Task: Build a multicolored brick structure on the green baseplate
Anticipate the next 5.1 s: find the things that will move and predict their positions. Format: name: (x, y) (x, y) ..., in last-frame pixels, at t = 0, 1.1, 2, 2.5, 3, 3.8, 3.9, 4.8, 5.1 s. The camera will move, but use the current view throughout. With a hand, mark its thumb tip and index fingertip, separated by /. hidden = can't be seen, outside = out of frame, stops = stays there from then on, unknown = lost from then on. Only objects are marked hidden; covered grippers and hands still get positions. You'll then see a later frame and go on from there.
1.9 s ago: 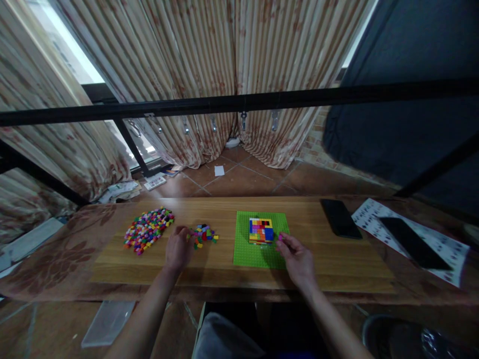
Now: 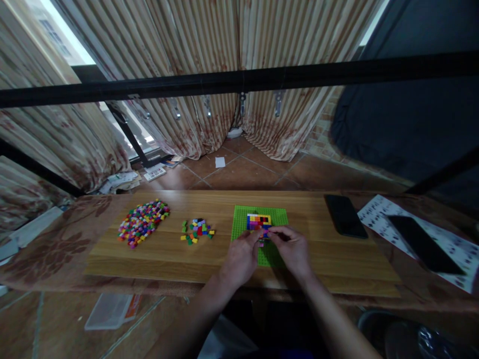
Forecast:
left hand: (259, 244)/(268, 231) (255, 249)/(264, 231) (258, 235)/(260, 227) (263, 231)/(262, 227) (262, 228)/(260, 228) (236, 234)/(236, 226) (241, 241)/(241, 228) (193, 249)/(193, 240) (196, 244)/(198, 240)
right hand: (269, 232)/(267, 231) (269, 228)/(269, 228) (274, 241)/(271, 239) (271, 236)/(270, 234) (271, 230)/(271, 230) (293, 238)/(292, 237) (290, 244)/(290, 240) (295, 252)/(295, 249) (294, 253)/(295, 249)

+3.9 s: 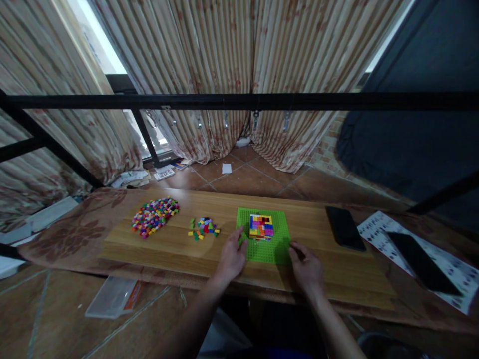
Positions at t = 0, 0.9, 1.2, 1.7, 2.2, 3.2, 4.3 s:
yellow brick: (201, 237) (201, 237) (201, 239) (243, 231) hidden hidden hidden
left hand: (244, 241)/(244, 229) (199, 244)/(199, 236) (202, 240)/(204, 236) (241, 235)/(248, 231) (264, 231)/(267, 232) (256, 231)/(259, 229) (261, 229)/(265, 231)
right hand: (289, 247)/(290, 245) (294, 257)/(294, 254) (294, 257)/(295, 255) (291, 255)/(290, 254) (290, 255)/(287, 253) stops

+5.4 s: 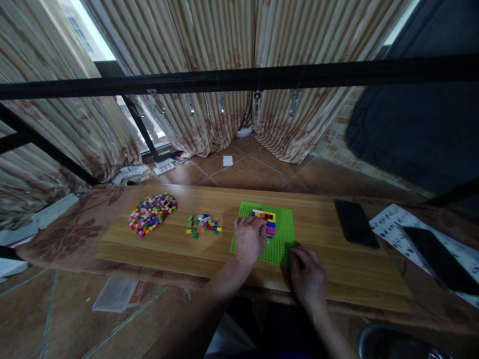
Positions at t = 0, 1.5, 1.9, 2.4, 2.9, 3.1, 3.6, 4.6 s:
small red brick: hidden hidden hidden hidden (232, 265) (231, 274) (203, 248) (192, 247)
left hand: (264, 225)/(268, 228) (203, 235)/(209, 230) (201, 235)/(203, 228) (202, 235)/(205, 233) (234, 269)/(235, 267) (239, 275)/(238, 273) (205, 251)/(206, 248) (197, 250)/(198, 244)
right hand: (293, 256)/(289, 251) (292, 258)/(292, 252) (293, 258)/(292, 253) (292, 257)/(292, 252) (242, 274)/(241, 262) (234, 274)/(233, 270) (227, 265)/(228, 256) (221, 250)/(216, 247)

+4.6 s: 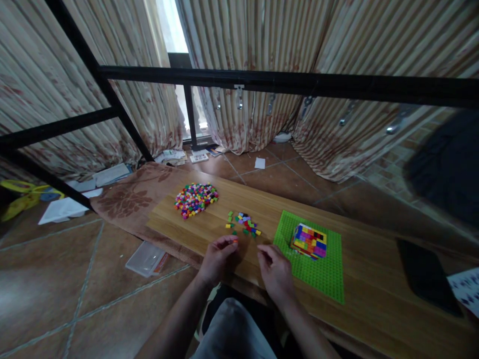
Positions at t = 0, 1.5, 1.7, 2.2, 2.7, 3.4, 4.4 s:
small red brick: (235, 241) (239, 227) stops
yellow brick: (228, 226) (228, 227) (231, 230) (255, 241) stops
yellow brick: (258, 232) (259, 238) (259, 241) (286, 258) (306, 259) (314, 240) (312, 240)
left hand: (240, 245)/(238, 240) (226, 229)/(230, 228) (229, 233)/(233, 231) (253, 244)/(257, 245) (309, 262)/(309, 260) (311, 239)/(318, 241) (307, 234)/(310, 239)
right hand: (261, 253)/(255, 248) (262, 240)/(257, 238) (261, 242)/(256, 236) (288, 261)/(284, 256) (308, 267)/(302, 260) (343, 270)/(334, 263) (337, 259)/(329, 253)

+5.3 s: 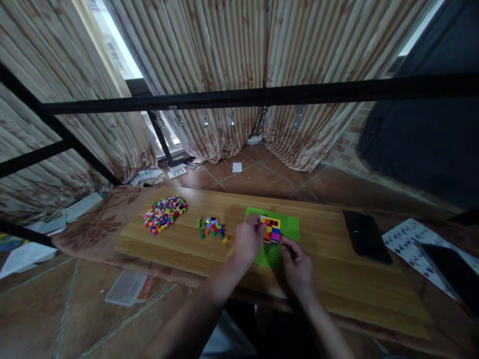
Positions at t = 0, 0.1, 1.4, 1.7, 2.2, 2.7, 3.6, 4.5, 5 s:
dark green brick: (222, 235) (222, 235) (217, 235) (245, 253) (254, 265) (285, 264) (267, 232) (273, 233) (271, 234)
left hand: (263, 224)/(262, 217) (249, 229)/(252, 224) (199, 240)/(204, 238) (200, 236)/(203, 233) (206, 246)/(208, 241) (243, 264)/(247, 251) (246, 270)/(250, 256) (265, 252)/(266, 229) (262, 251)/(268, 230)
right hand: (284, 245)/(279, 239) (288, 251)/(284, 245) (218, 238)/(213, 239) (246, 250)/(245, 249) (253, 268)/(256, 263) (285, 267)/(284, 264) (271, 234)/(266, 232) (277, 231)/(282, 225) (272, 230)/(277, 224)

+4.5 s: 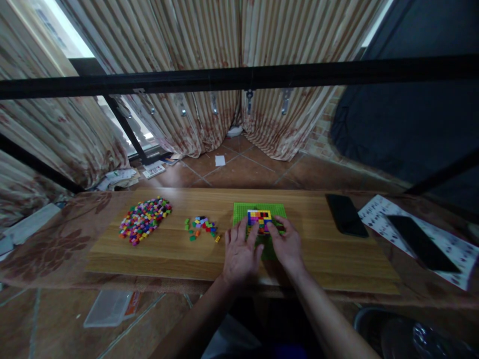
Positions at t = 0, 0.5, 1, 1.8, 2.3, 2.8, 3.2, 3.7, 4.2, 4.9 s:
green brick: (192, 238) (192, 238) (192, 238) (192, 238) (192, 238) (192, 238) (192, 238) (192, 238) (192, 238) (201, 243)
left hand: (260, 246)/(259, 224) (257, 246)/(261, 223) (232, 245)/(228, 228) (212, 251)/(212, 242) (214, 252)/(216, 245) (215, 253)/(218, 247) (215, 252)/(219, 247) (215, 253)/(218, 248) (209, 251)/(212, 245) (201, 248)/(203, 245)
right hand: (270, 223)/(273, 217) (265, 223)/(268, 217) (283, 231)/(283, 228) (259, 265)/(257, 260) (257, 265)/(255, 261) (256, 267)/(253, 262) stops

